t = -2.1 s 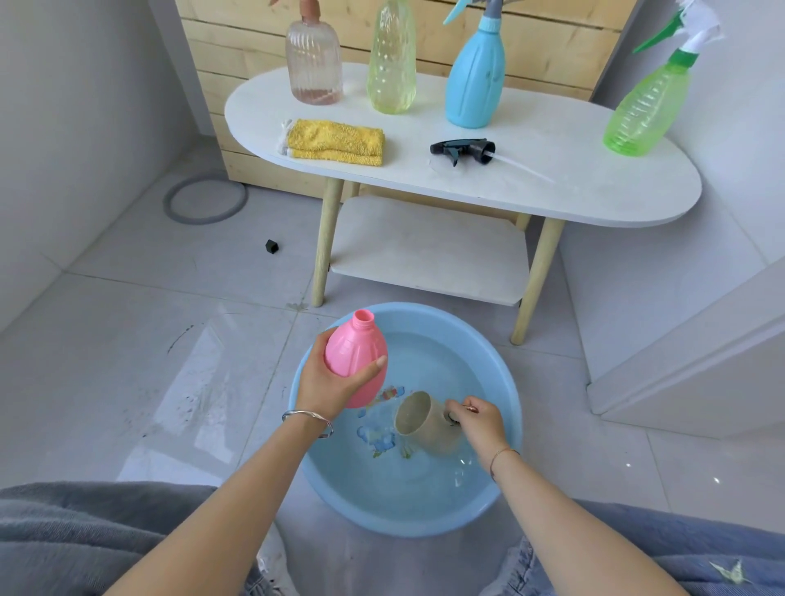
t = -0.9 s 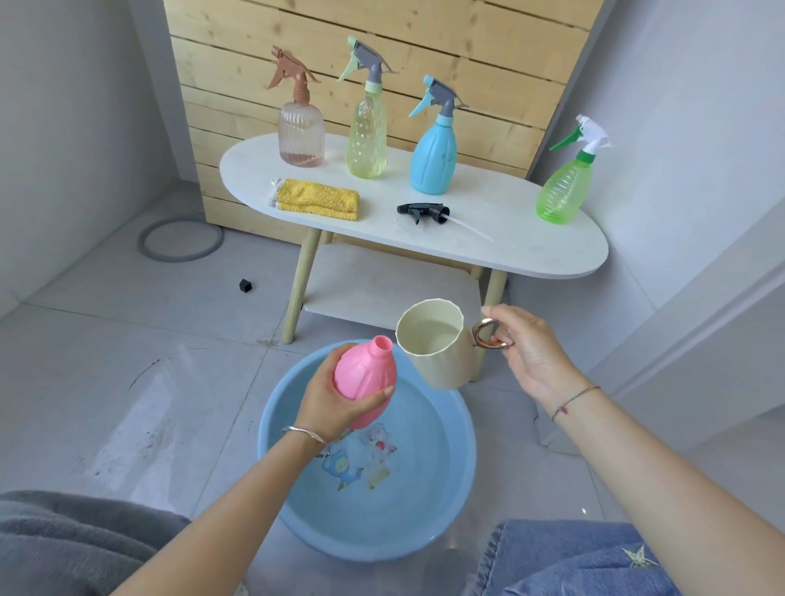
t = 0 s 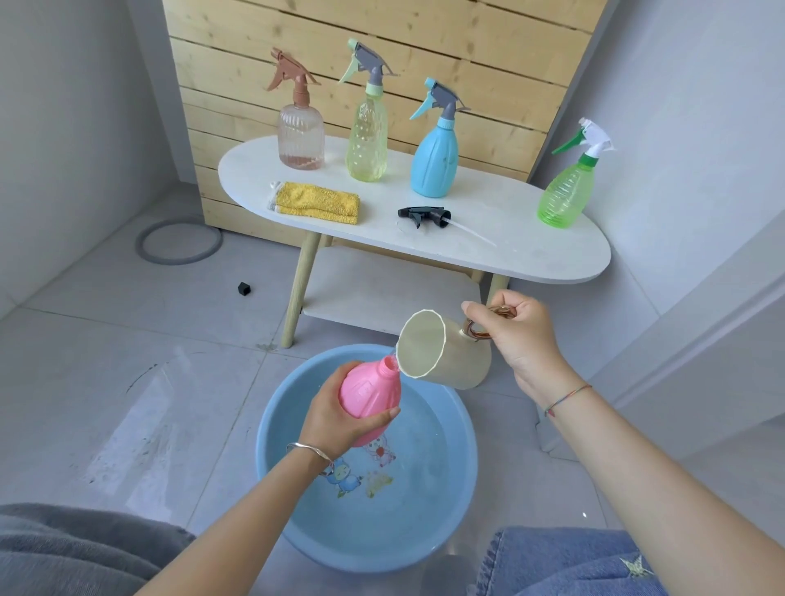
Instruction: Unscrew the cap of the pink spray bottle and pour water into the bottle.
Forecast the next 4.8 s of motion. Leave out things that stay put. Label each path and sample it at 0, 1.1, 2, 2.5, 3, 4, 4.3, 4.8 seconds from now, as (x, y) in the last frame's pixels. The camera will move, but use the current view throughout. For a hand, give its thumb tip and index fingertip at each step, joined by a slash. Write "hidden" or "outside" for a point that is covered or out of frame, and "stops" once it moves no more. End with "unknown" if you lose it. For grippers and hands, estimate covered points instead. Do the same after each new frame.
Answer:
pink spray bottle: (370, 396) (376, 399) (375, 401) (376, 402) (374, 403) (343, 397) (341, 396) (329, 397)
cream mug with metal ring handle: (442, 349) (446, 345) (438, 338) (430, 335) (426, 333) (416, 458) (408, 469) (412, 448)
left hand: (398, 413)/(369, 367) (405, 414)/(376, 371) (404, 414)/(375, 371) (403, 415)/(374, 374) (401, 414)/(371, 375) (371, 401)/(337, 371) (369, 402)/(335, 369) (355, 401)/(324, 368)
right hand: (465, 305)/(499, 321) (459, 298)/(498, 316) (441, 299)/(481, 313) (434, 305)/(469, 314) (425, 310)/(459, 319) (416, 437)/(432, 445) (404, 448)/(421, 455) (435, 432)/(450, 441)

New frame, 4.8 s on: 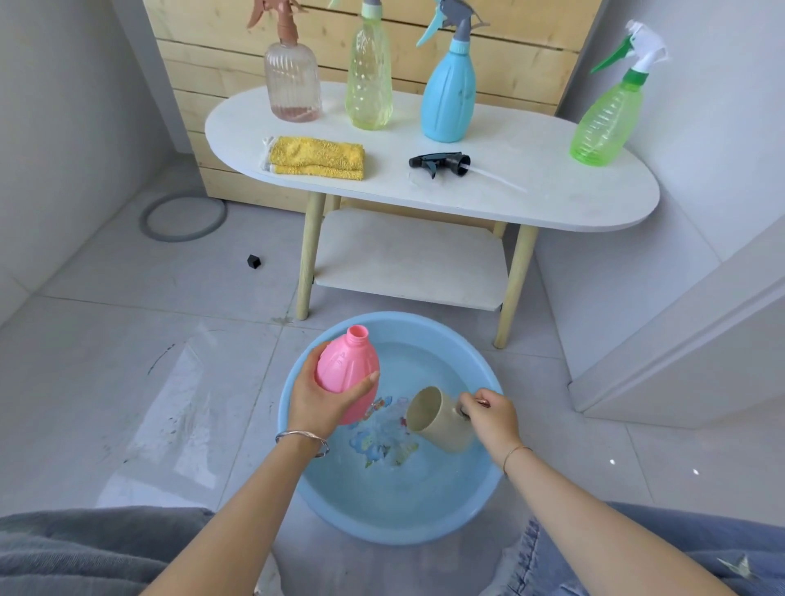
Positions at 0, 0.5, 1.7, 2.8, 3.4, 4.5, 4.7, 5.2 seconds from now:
pink spray bottle: (347, 372) (366, 362) (394, 381) (397, 386) (398, 385) (368, 358) (385, 346) (408, 348)
cream mug with metal ring handle: (439, 419) (468, 339) (469, 320) (465, 313) (448, 315) (454, 361) (434, 353) (430, 308)
left hand: (375, 376)/(339, 342) (395, 369)/(361, 331) (426, 397)/(391, 348) (428, 400)/(395, 353) (428, 400)/(393, 354) (393, 360)/(360, 325) (412, 350)/(379, 312) (448, 370)/(397, 314)
right hand: (463, 402)/(481, 411) (515, 309)/(518, 317) (484, 271)/(532, 287) (470, 272)/(522, 282) (450, 288)/(493, 291) (467, 324)/(498, 340) (451, 333)/(463, 363) (454, 318)/(456, 351)

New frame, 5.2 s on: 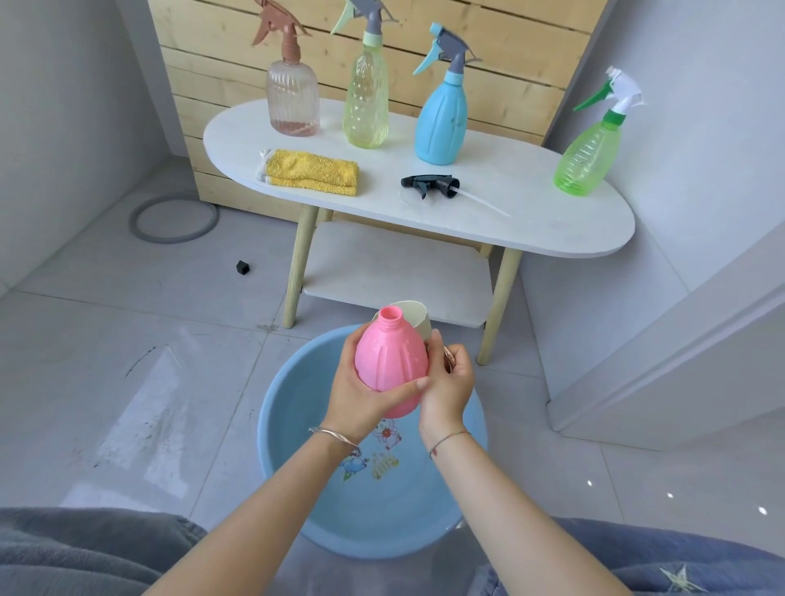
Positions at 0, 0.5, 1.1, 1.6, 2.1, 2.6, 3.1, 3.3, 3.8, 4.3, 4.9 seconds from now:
pink spray bottle: (391, 361) (351, 363) (349, 362) (339, 357) (374, 366) (388, 383) stops
cream mug with metal ring handle: (415, 323) (421, 417) (410, 439) (414, 376) (458, 323) (471, 324) (462, 325) (460, 325) (457, 322) (448, 320) (436, 318)
left hand: (428, 385)/(382, 328) (387, 379)/(344, 336) (383, 380)/(342, 337) (376, 372)/(329, 327) (408, 394)/(368, 336) (418, 415)/(384, 351) stops
right hand: (437, 334)/(438, 367) (435, 400)/(455, 411) (419, 424)/(437, 434) (447, 360)/(460, 371) (503, 280)/(544, 298) (499, 279)/(551, 295) (475, 284)/(529, 296) (472, 285)/(527, 295) (473, 286)/(520, 296) (460, 291)/(505, 297) (443, 294)/(485, 298)

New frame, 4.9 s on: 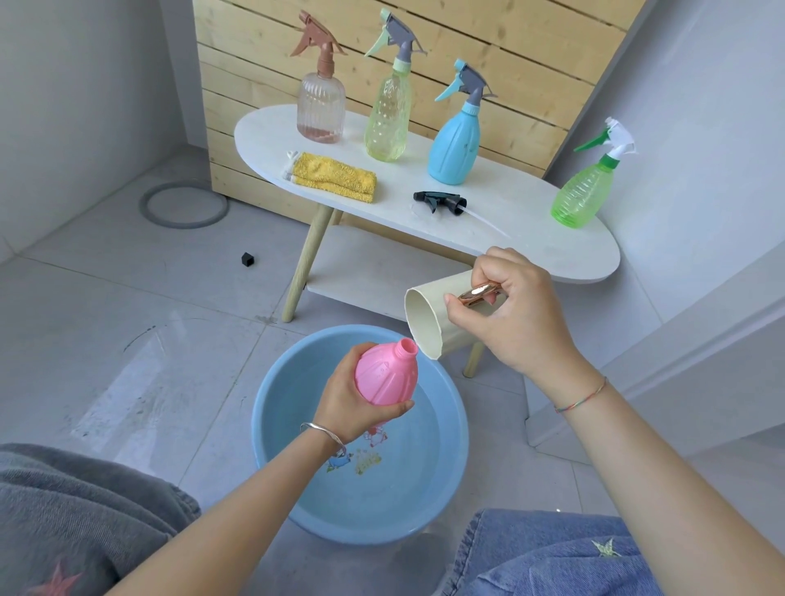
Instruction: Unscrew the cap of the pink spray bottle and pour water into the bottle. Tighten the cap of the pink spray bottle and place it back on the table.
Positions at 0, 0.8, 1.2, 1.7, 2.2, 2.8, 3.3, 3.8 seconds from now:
pink spray bottle: (386, 375) (397, 305) (452, 184) (477, 164) (454, 175) (413, 164) (451, 176) (450, 185)
cream mug with metal ring handle: (444, 313) (559, 230) (625, 189) (580, 196) (563, 179) stops
black spray head with tube: (440, 202) (440, 202) (440, 202) (440, 202) (440, 202) (441, 206) (551, 39) (536, 38)
left hand: (413, 404)/(383, 348) (431, 330)/(391, 275) (493, 198)/(439, 157) (513, 174)/(467, 139) (486, 187)/(445, 154) (441, 174)/(406, 144) (477, 187)/(448, 157) (474, 199)/(446, 164)
right hand: (450, 295)/(487, 300) (605, 228)/(625, 247) (646, 212)/(661, 234) (596, 219)/(604, 233) (582, 201)/(601, 199) (452, 201)/(454, 207) (545, 57)/(543, 59) (531, 51)/(538, 44)

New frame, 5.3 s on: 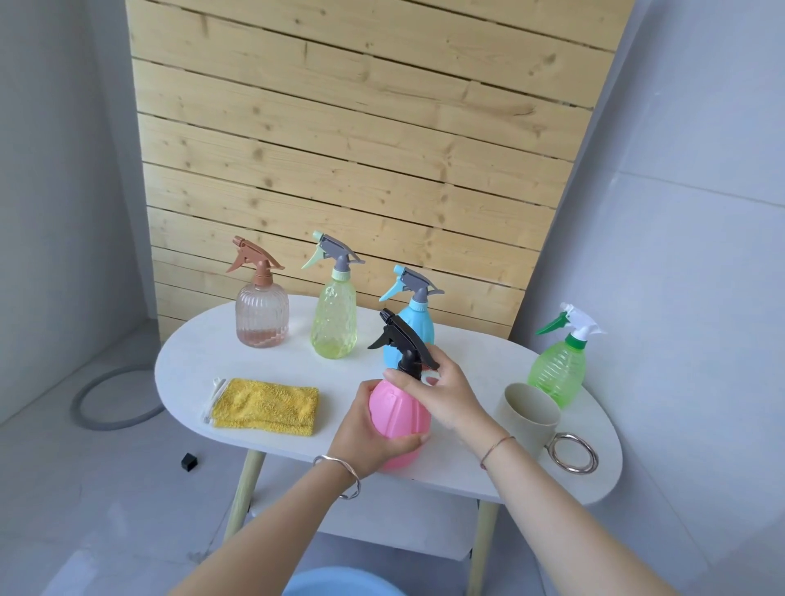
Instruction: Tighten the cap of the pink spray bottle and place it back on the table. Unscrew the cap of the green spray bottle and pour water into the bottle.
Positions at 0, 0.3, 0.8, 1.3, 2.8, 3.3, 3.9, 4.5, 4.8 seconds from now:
pink spray bottle: (399, 420) (398, 419) (400, 419) (402, 420) (441, 381) (489, 347) (487, 358) (490, 364) (490, 364)
black spray head with tube: (405, 342) (425, 355) (429, 361) (412, 367) (458, 304) (499, 289) (496, 301) stops
green ribbed spray bottle: (557, 374) (557, 374) (557, 374) (557, 374) (557, 374) (557, 374) (557, 374) (557, 374) (584, 376)
white and green spray head: (577, 323) (577, 323) (577, 323) (577, 323) (577, 323) (577, 323) (577, 323) (581, 322) (603, 317)
left hand: (426, 436)/(390, 385) (426, 435)/(390, 387) (426, 435)/(389, 385) (427, 436)/(396, 385) (426, 378)/(399, 347) (437, 362)/(389, 335) (452, 360)/(392, 332) (479, 351)/(431, 331) (492, 353)/(447, 331)
right hand: (385, 373)/(399, 358) (411, 396)/(411, 372) (466, 339)/(441, 338) (405, 379)/(396, 353) (448, 334)/(451, 334) (492, 313)/(499, 308) (492, 325)/(496, 317) (571, 330)/(597, 314) (604, 327)/(620, 337)

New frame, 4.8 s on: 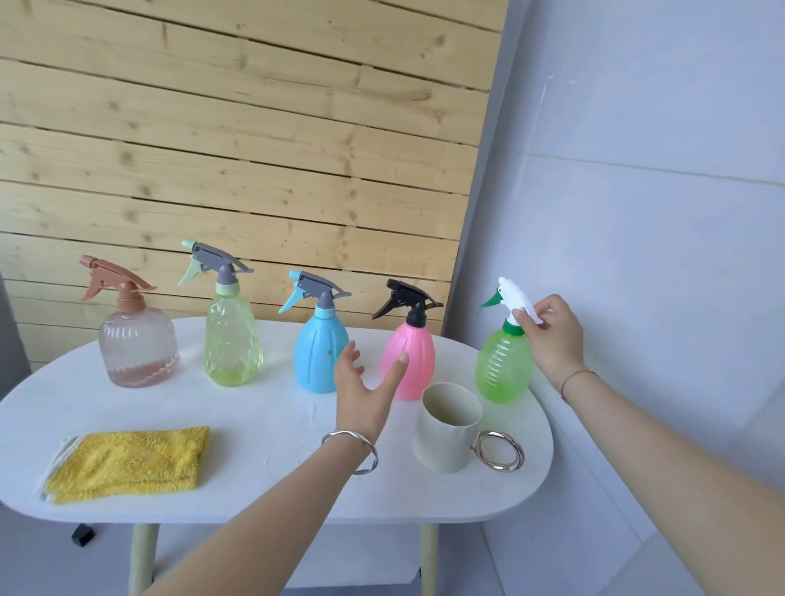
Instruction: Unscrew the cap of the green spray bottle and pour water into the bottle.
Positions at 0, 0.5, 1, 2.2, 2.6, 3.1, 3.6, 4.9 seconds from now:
cream mug with metal ring handle: (446, 426) (446, 426) (446, 426) (446, 426) (446, 426) (446, 426) (446, 426) (481, 451)
green ribbed spray bottle: (504, 365) (380, 386) (294, 463) (246, 462) (227, 447) (228, 462) (199, 476) outside
white and green spray head: (514, 301) (426, 249) (332, 224) (233, 223) (213, 213) (342, 185) (301, 433) (284, 520)
left hand: (402, 355)/(356, 337) (430, 439)/(374, 358) (236, 402)/(319, 419) (286, 434)/(267, 387) (279, 426)/(265, 379) (256, 445)/(248, 415) (211, 461)/(217, 433) outside/(224, 548)
right hand: (517, 311)/(533, 319) (431, 282)/(438, 288) (345, 305)/(329, 325) (296, 292)/(286, 296) (286, 277)/(271, 275) (370, 218)/(374, 214) (296, 442)/(312, 428) (547, 438)/(561, 482)

